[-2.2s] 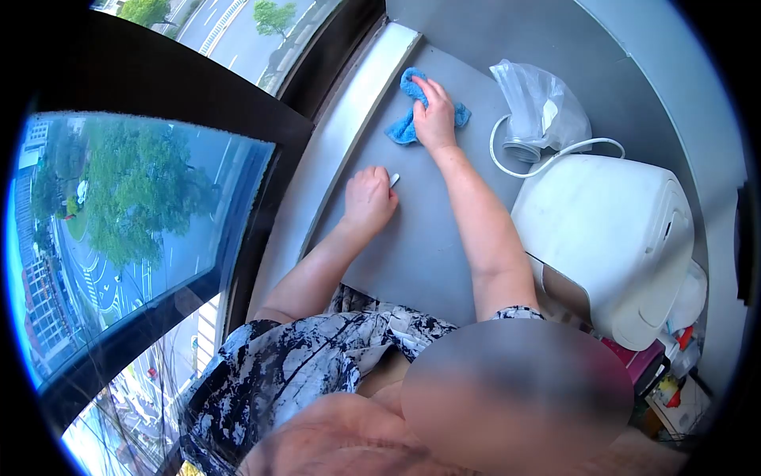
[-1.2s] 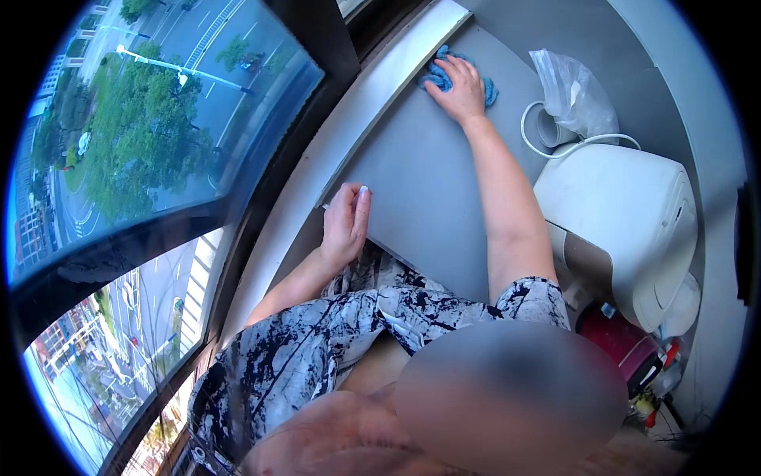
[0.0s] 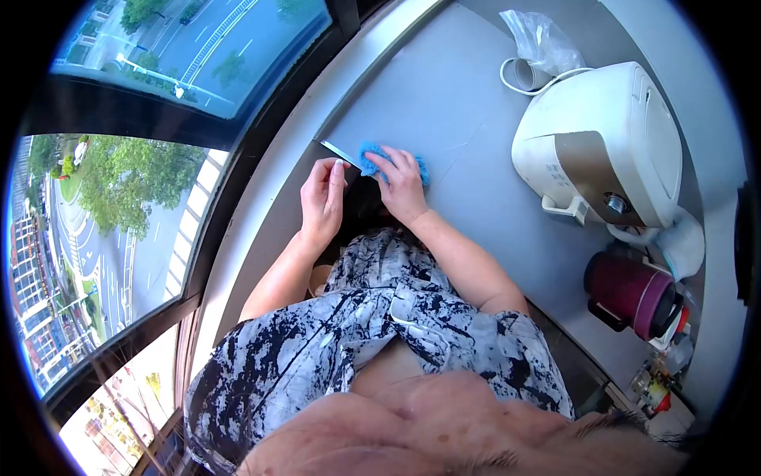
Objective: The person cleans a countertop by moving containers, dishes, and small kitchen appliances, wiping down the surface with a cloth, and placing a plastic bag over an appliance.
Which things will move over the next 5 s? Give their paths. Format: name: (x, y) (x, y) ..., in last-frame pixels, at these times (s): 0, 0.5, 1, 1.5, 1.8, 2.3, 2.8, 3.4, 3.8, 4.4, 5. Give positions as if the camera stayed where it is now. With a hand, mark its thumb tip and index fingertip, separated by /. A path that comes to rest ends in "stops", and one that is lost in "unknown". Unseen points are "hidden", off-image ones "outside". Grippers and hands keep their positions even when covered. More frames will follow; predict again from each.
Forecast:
blue cleaning cloth: (388, 163) (500, 152) (498, 208) (408, 103) (351, 181) (447, 112) (533, 232) (547, 210) (579, 245) (634, 296) (634, 296)
small white plastic spoon: (342, 163) (403, 173) (363, 151) (333, 179) (321, 142) (334, 158) (457, 181) (466, 163) (481, 152) (601, 262) (601, 262)
purple appliance with black lid: (631, 294) (631, 294) (631, 294) (631, 294) (631, 294) (631, 294) (631, 294) (631, 294) (631, 294) (581, 170) (410, 110)
left hand: (337, 165)/(344, 166) (393, 163)/(395, 165) (358, 154)/(365, 154) (329, 183)/(337, 181) (312, 147)/(319, 143) (322, 161)/(323, 156) (413, 164)/(424, 159) (418, 151)/(436, 149) (434, 163)/(459, 149) (536, 229)/(525, 219) (319, 210)/(325, 199)
right hand: (386, 169)/(378, 151) (478, 157)/(487, 137) (479, 215)/(491, 196) (376, 123)/(380, 100) (331, 209)/(313, 200) (397, 120)/(397, 106) (473, 218)/(478, 203) (471, 155)/(481, 139) (546, 219)/(559, 210) (566, 202)/(558, 174) (460, 172)/(445, 155)

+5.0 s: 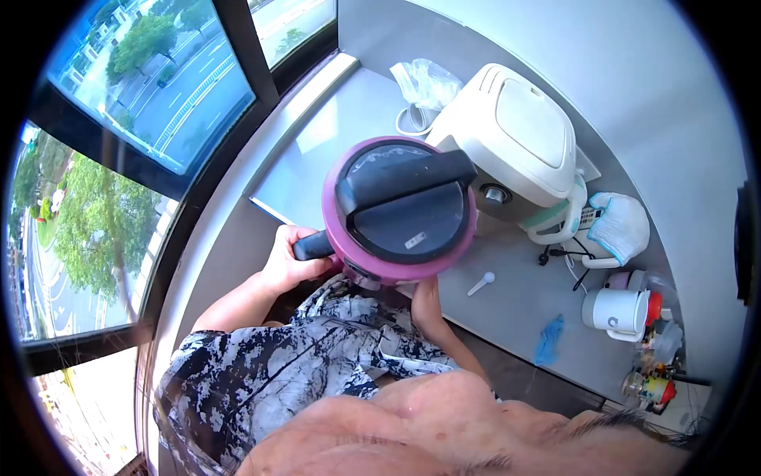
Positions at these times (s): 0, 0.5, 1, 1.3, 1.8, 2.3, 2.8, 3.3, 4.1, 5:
purple appliance with black lid: (398, 212) (381, 153) (399, 159) (406, 158) (395, 146) (395, 146) (395, 146) (394, 154) (396, 158) (476, 161)
clear plastic bag: (426, 86) (426, 86) (426, 86) (481, 120) (481, 36) (456, 49) (429, 83) (416, 132) (410, 153) (476, 164)
left hand: (329, 265)/(334, 259) (338, 189)/(336, 191) (348, 190)/(346, 191) (352, 184)/(346, 152) (432, 94)/(440, 67) (394, 61)/(401, 56) (331, 158)/(339, 151) (331, 158)/(337, 152) (338, 206)/(345, 202) (468, 343)/(475, 336)
right hand: (429, 267)/(419, 254) (424, 183)/(408, 173) (438, 174)/(424, 171) (463, 145)/(456, 146) (461, 85)/(463, 96) (473, 93)/(469, 83) (409, 211)/(401, 198) (452, 186)/(449, 170) (408, 221)/(403, 212) (545, 368)/(561, 360)

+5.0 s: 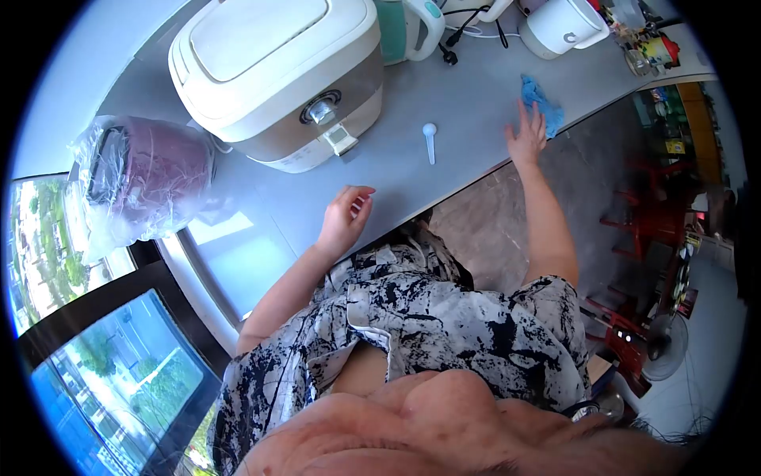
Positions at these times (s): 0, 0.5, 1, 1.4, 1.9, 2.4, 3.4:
blue cleaning cloth: (541, 105) (532, 88) (389, 180) (508, 73) (504, 72) (475, 39) (432, 96)
small white plastic spoon: (430, 142) (331, 173) (241, 210) (255, 207) stops
black power cord: (473, 26) (473, 26) (473, 26) (473, 26) (475, 20) (489, 5) (486, 16)
left hand: (369, 201)/(370, 188) (437, 148)/(436, 136) (246, 211)/(236, 202) (418, 167)/(419, 152) (446, 20)/(444, 23) outside/(451, 1) (442, 36)/(401, 26)
right hand: (507, 125)/(518, 103) (521, 93)/(526, 83) (396, 202)/(382, 191) (504, 89)/(503, 72) (507, 92)/(503, 73) (478, 53)/(473, 38) (425, 102)/(413, 85)

